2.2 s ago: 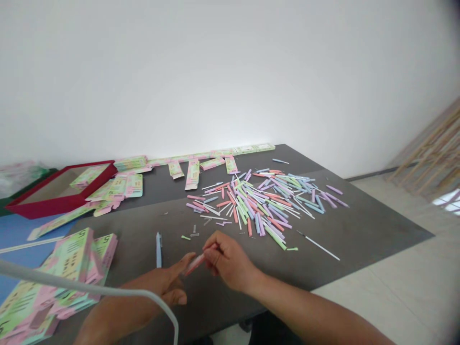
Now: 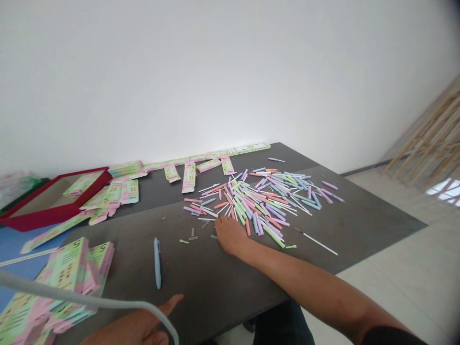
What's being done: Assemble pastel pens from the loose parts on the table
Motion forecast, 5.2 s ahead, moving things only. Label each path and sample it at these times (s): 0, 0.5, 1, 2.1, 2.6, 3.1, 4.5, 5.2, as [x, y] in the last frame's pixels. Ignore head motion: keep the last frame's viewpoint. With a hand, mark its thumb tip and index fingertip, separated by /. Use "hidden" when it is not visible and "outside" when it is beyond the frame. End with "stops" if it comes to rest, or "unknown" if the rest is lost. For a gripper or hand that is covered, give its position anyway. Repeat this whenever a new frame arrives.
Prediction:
small purple pen clicker: hidden hidden hidden hidden hidden hidden [204, 233] [199, 244]
right hand: [221, 230]/[217, 227] [233, 207]/[234, 211] [228, 218]/[225, 216] [212, 222]/[207, 220] [208, 222]/[214, 226] [198, 242]/[200, 239] [206, 239]/[205, 239] [205, 242]/[202, 243]

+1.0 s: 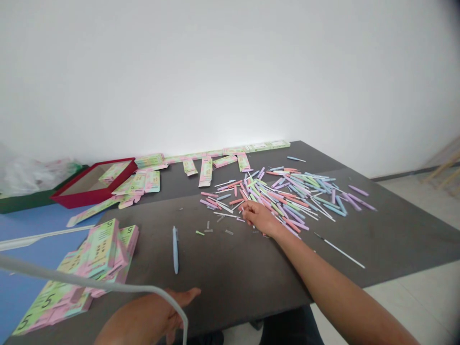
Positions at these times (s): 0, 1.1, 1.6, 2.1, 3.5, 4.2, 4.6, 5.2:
small purple pen clicker: hidden hidden hidden hidden [220, 226] [215, 237] [215, 238] [213, 241]
right hand: [244, 214]/[241, 211] [227, 216]/[222, 214] [225, 216]/[230, 220] [216, 234]/[217, 231] [222, 232]/[221, 232] [221, 235]/[218, 236] [218, 240]/[214, 239] [215, 246]/[215, 239]

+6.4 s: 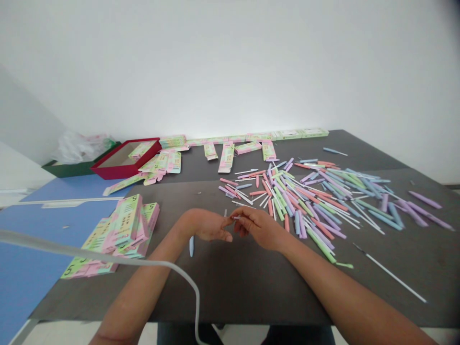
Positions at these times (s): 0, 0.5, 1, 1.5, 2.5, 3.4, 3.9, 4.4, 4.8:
purple pen barrel: [297, 222] [297, 222] [297, 222] [297, 222] [297, 222] [301, 221] [279, 232] [248, 249] [233, 246]
small purple pen clicker: [236, 218] [253, 200] [255, 204] [259, 208] hidden hidden hidden hidden hidden
left hand: [231, 242]/[233, 231] [230, 243]/[237, 222] [231, 247]/[238, 228] [231, 250]/[238, 235] [226, 249]/[234, 236] [224, 253]/[234, 238] [217, 256]/[229, 238] [224, 252]/[237, 219] [228, 264]/[235, 250]
right hand: [239, 221]/[230, 218] [254, 200]/[251, 196] [257, 194]/[253, 199] [260, 192]/[248, 199] [296, 179]/[286, 179] [297, 220]/[301, 220] [306, 192]/[304, 199] [252, 259]/[257, 250] [230, 246]/[229, 239]

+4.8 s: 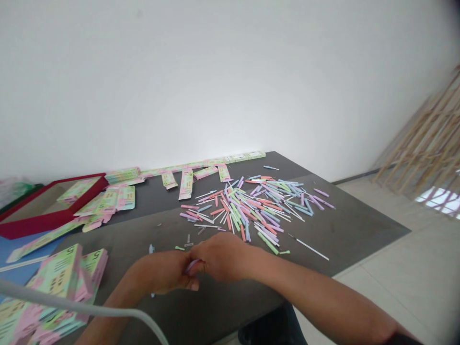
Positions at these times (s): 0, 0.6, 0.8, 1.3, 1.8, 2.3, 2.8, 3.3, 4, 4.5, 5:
purple pen barrel: [193, 265] [180, 258] [181, 253] [181, 252] [183, 254] [184, 257] [181, 255] [182, 255] [182, 258] stops
left hand: [191, 287]/[199, 272] [182, 278]/[187, 241] [182, 273]/[187, 240] [184, 272]/[186, 267] [181, 276]/[191, 250] [183, 277]/[188, 269] [181, 275]/[180, 272] [180, 277]/[177, 275] [180, 279]/[179, 277] [181, 280]/[179, 279] [181, 281]/[178, 281]
right hand: [190, 268]/[191, 263] [209, 237]/[203, 237] [207, 239]/[198, 235] [205, 240]/[201, 230] [210, 241]/[202, 228] [204, 230]/[200, 230] [202, 227]/[196, 234] [206, 227]/[198, 232] [205, 226]/[201, 232] [205, 225]/[201, 231] [200, 231]/[201, 234]

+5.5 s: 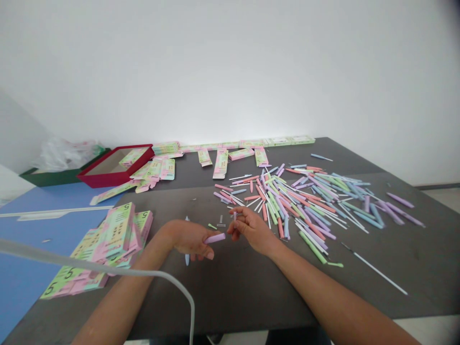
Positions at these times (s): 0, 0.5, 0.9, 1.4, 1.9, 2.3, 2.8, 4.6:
small purple pen clicker: [235, 218] [236, 218] [236, 217] [245, 211] [251, 213] [252, 214] [252, 214] hidden
right hand: [233, 222]/[230, 215] [235, 222]/[235, 215] [235, 223]/[236, 216] [243, 213]/[244, 209] [252, 204]/[255, 216] [252, 205]/[255, 217] [250, 217]/[251, 212] [241, 222]/[238, 216]

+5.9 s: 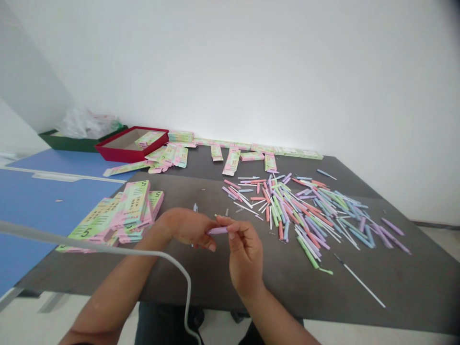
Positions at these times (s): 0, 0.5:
right hand: [232, 231]/[229, 231] [229, 238]/[223, 238]

